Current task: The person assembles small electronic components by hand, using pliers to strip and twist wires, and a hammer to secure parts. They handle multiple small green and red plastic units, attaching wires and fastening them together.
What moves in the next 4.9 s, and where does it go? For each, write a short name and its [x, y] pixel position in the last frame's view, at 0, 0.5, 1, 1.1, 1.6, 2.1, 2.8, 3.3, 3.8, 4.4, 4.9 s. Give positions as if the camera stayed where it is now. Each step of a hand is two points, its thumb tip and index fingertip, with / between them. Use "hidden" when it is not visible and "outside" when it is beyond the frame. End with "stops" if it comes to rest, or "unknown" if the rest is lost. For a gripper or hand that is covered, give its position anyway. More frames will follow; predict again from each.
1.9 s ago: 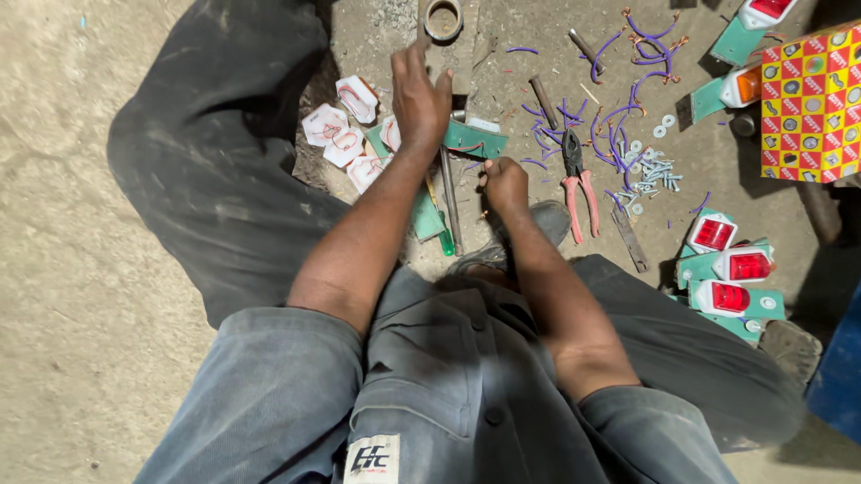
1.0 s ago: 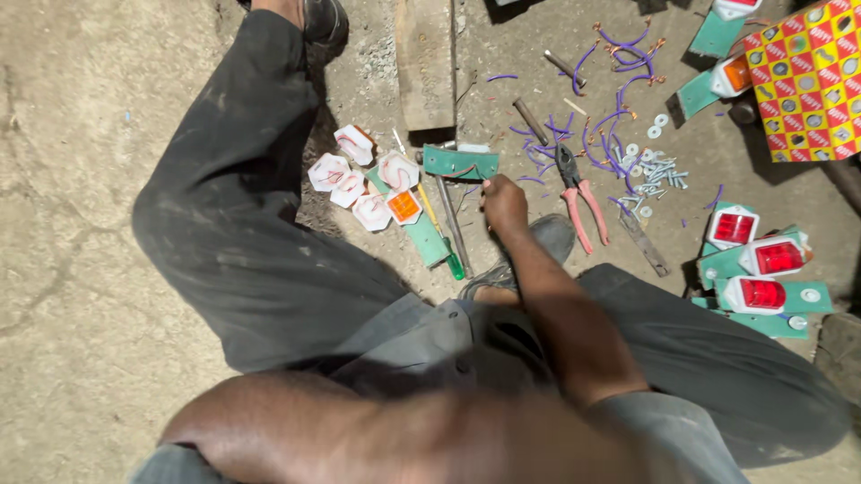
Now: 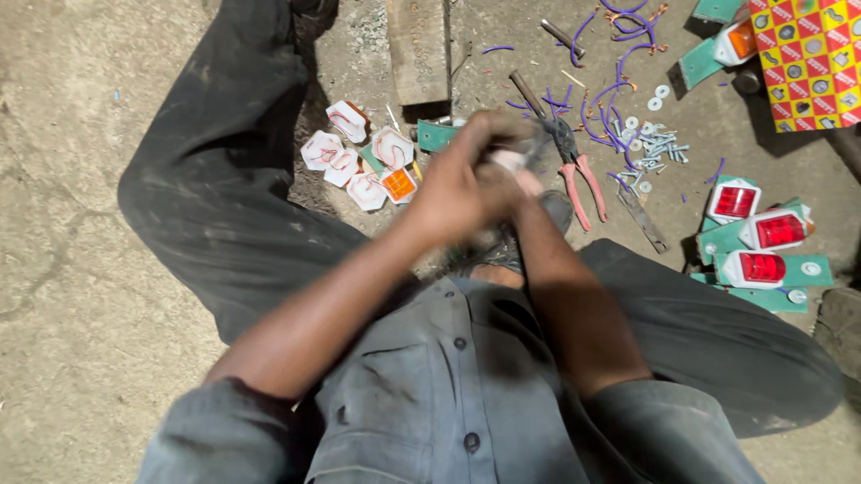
green lamp on green backing plate with wires: [441, 136] [456, 139] [457, 138] [458, 139] [459, 142] [459, 144] stops
roll of tape: [517, 142] [468, 170] [471, 173] [469, 174] [473, 173] [477, 171] [474, 173] [473, 174] [470, 176] stops
left hand: [522, 195]/[513, 142] [479, 175]/[475, 170] [473, 180]/[469, 177] [476, 178]/[473, 181] [499, 153]/[486, 153] [481, 164]/[465, 171] [495, 159]/[493, 175] [479, 165]/[454, 178] [487, 163]/[472, 166] [477, 164]/[454, 176] [493, 162]/[481, 171]
right hand: [478, 171]/[471, 174] [483, 173]/[481, 169] [487, 172]/[481, 173] [486, 171]/[478, 173] [482, 181]/[477, 188] [487, 169]/[485, 181] [481, 181]/[476, 187] [488, 176]/[485, 187] [473, 188]/[467, 190] [481, 176]/[480, 185] [470, 187]/[465, 189]

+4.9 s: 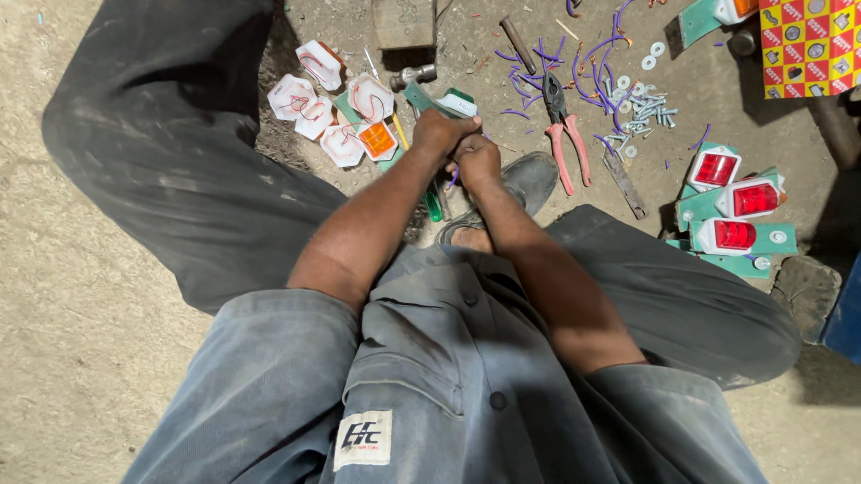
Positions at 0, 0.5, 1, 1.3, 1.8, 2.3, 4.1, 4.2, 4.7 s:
green lamp on green backing plate with wires: [441, 104] [444, 105] [439, 104] [435, 105] [431, 100] [433, 105] [443, 114] [454, 112] [480, 96]
roll of tape: [451, 140] [452, 143] [449, 148] [447, 151] [434, 142] hidden hidden outside outside
left hand: [479, 119]/[465, 128] [468, 137]/[452, 146] [469, 116]/[461, 128] [452, 120]/[450, 144] [447, 143]/[420, 141] [439, 149]/[430, 139] outside [450, 61]/[441, 58] [455, 82]/[460, 66]
right hand: [453, 146]/[449, 147] [465, 140]/[462, 143] [448, 145]/[445, 150] [449, 140]/[446, 145] [443, 134]/[440, 136] [439, 135]/[435, 142] [459, 119]/[455, 125] [468, 106]/[464, 112] [631, 108]/[637, 98]

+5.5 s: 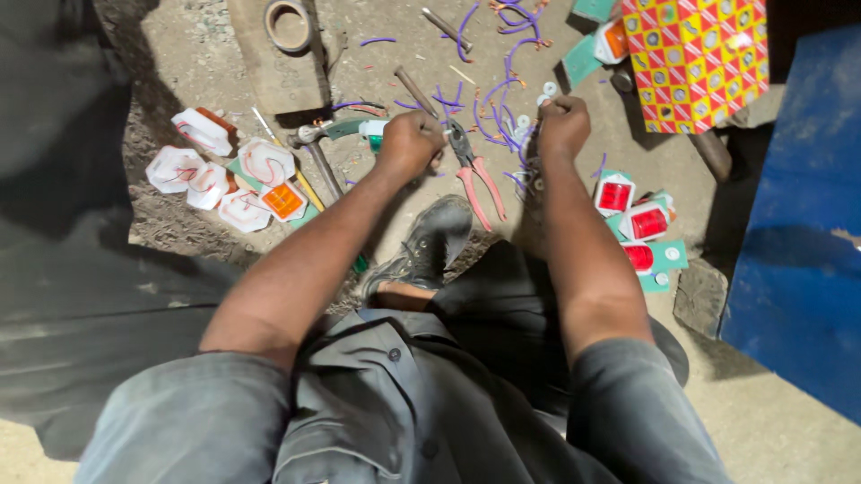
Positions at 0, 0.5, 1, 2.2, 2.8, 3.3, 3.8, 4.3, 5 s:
green lamp on green backing plate with wires: [361, 130] [361, 130] [361, 130] [394, 165] [384, 194] [342, 265] [338, 224] [360, 229] [365, 214]
small metal bolt: [445, 133] [448, 128] [411, 129] [397, 115] [380, 147] [358, 188] [356, 201] [380, 182] [382, 153]
left hand: [444, 136]/[440, 139] [451, 138]/[447, 130] [413, 143]/[406, 140] [398, 132]/[392, 113] [390, 138]/[394, 124] [331, 204]/[357, 173] [332, 215]/[348, 192] [362, 201]/[371, 175] [370, 175]/[372, 151]
right hand: [545, 95]/[555, 96] [490, 115]/[499, 103] [417, 136]/[413, 126] [414, 134]/[418, 124] [447, 156]/[436, 155] [414, 130]/[394, 134] [376, 172]/[380, 211] [398, 144]/[399, 130] [395, 161]/[399, 144]

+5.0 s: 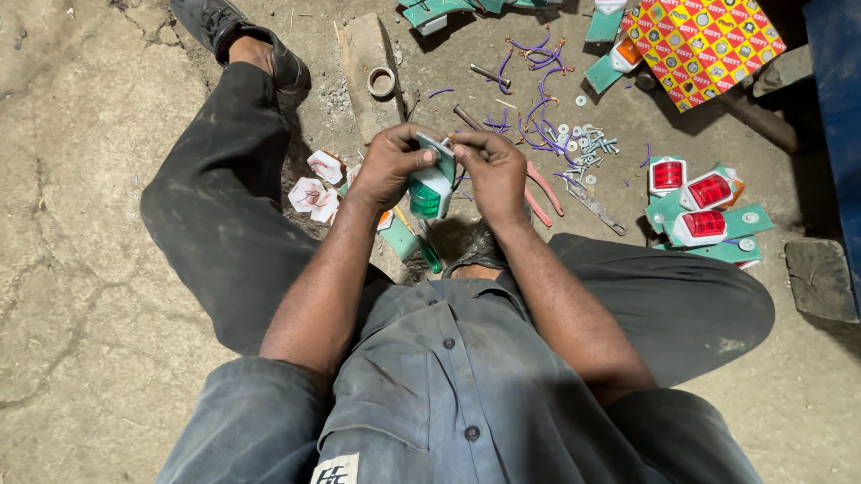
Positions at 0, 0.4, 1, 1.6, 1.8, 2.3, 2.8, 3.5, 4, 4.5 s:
green lamp on green backing plate with wires: [432, 179] [433, 178] [443, 173] [441, 177] [440, 171] [451, 169] [461, 180] [448, 183] [452, 180] [439, 190]
small metal bolt: [444, 142] [443, 142] [442, 142] [454, 138] [459, 136] [470, 132] [481, 144] hidden hidden [465, 150]
small metal washer: hidden hidden hidden hidden [583, 150] [479, 137] [484, 146] hidden hidden hidden
left hand: [435, 155]/[436, 142] [433, 153]/[434, 128] [448, 140]/[444, 135] [444, 151]/[444, 143] [441, 150]/[442, 139] [458, 146]/[460, 134] [475, 164]/[473, 147] [459, 159]/[460, 150] [464, 156]/[467, 150] [443, 152]/[453, 148]
right hand: [454, 149]/[456, 137] [451, 157]/[449, 148] [455, 182]/[456, 154] [584, 155]/[586, 145] [581, 153]/[586, 146] [482, 140]/[483, 130] [493, 145]/[495, 137] [613, 177]/[610, 177] [606, 181]/[613, 186] [481, 157]/[479, 142]

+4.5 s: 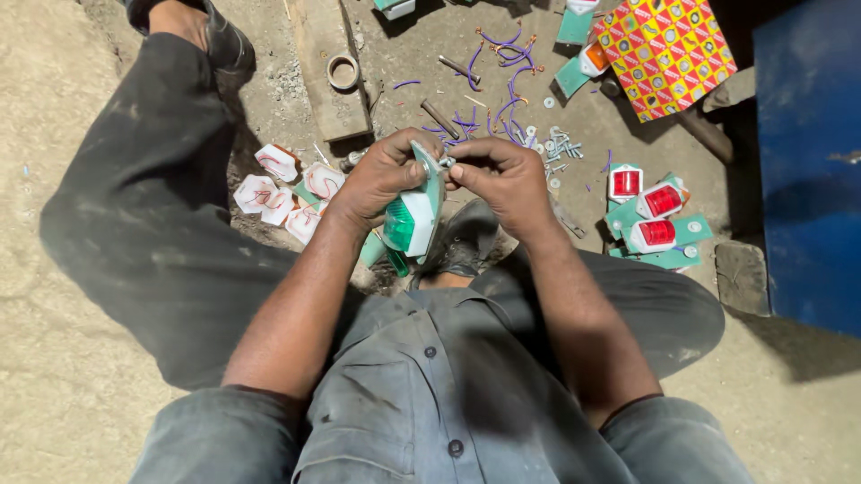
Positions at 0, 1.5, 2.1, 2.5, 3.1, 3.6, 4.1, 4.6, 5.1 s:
green lamp on green backing plate with wires: [416, 207] [422, 248] [425, 246] [424, 247] [418, 241] [431, 234] [686, 145] [690, 169] [696, 170]
small metal bolt: [443, 163] hidden [462, 182] [452, 179] [437, 176] hidden hidden hidden hidden
small metal nut: [449, 161] [460, 181] [468, 178] [465, 178] hidden hidden hidden hidden hidden
left hand: [421, 168]/[430, 160] [431, 199]/[444, 181] [444, 191]/[453, 161] [440, 186]/[452, 159] [433, 180]/[441, 155] [449, 197]/[454, 163] [420, 166]/[411, 113] [381, 149]/[379, 138] [379, 185]/[376, 182]
right hand: [458, 170]/[456, 153] [463, 183]/[460, 174] [471, 185]/[468, 171] [471, 180]/[468, 178] [509, 159]/[479, 198] [451, 199]/[457, 175] [726, 151]/[727, 137] [694, 191]/[712, 189] [539, 181]/[548, 169]

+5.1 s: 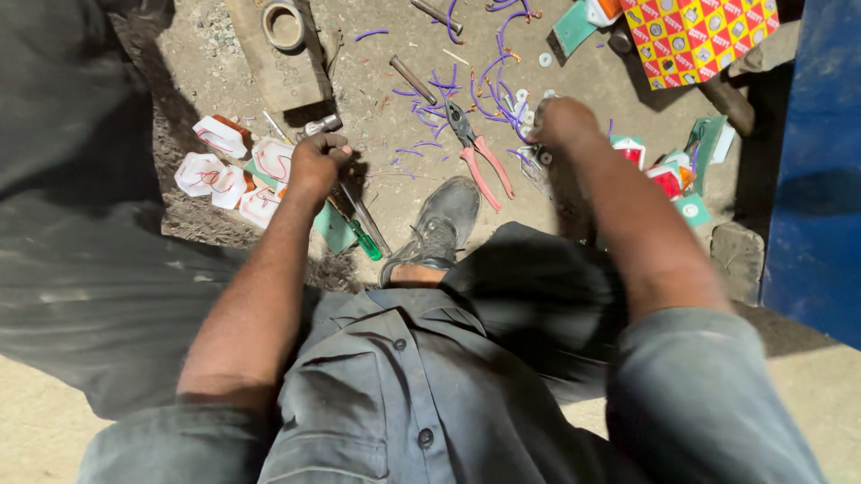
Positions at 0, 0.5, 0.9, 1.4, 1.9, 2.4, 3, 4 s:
pliers with pink handles: [474, 149] [474, 149] [474, 149] [474, 149] [474, 145] [474, 140] [493, 137] [410, 143]
lamp on green backing plate: hidden hidden hidden outside [395, 95] [403, 148] [408, 153] [407, 154]
short purple wire: hidden hidden [424, 154] [294, 66] [287, 51] stops
left hand: [349, 149]/[347, 145] [409, 136]/[414, 113] [425, 132]/[427, 118] [285, 59]/[277, 44] [390, 85]/[376, 65] [381, 118]/[372, 113] [395, 125]/[392, 119] [403, 120]/[402, 120]
right hand: [532, 141]/[542, 126] [522, 131]/[531, 121] [441, 81]/[445, 71] outside [404, 128]/[408, 70] [479, 150]/[497, 140] [489, 158]/[491, 155] [435, 178]/[442, 164]

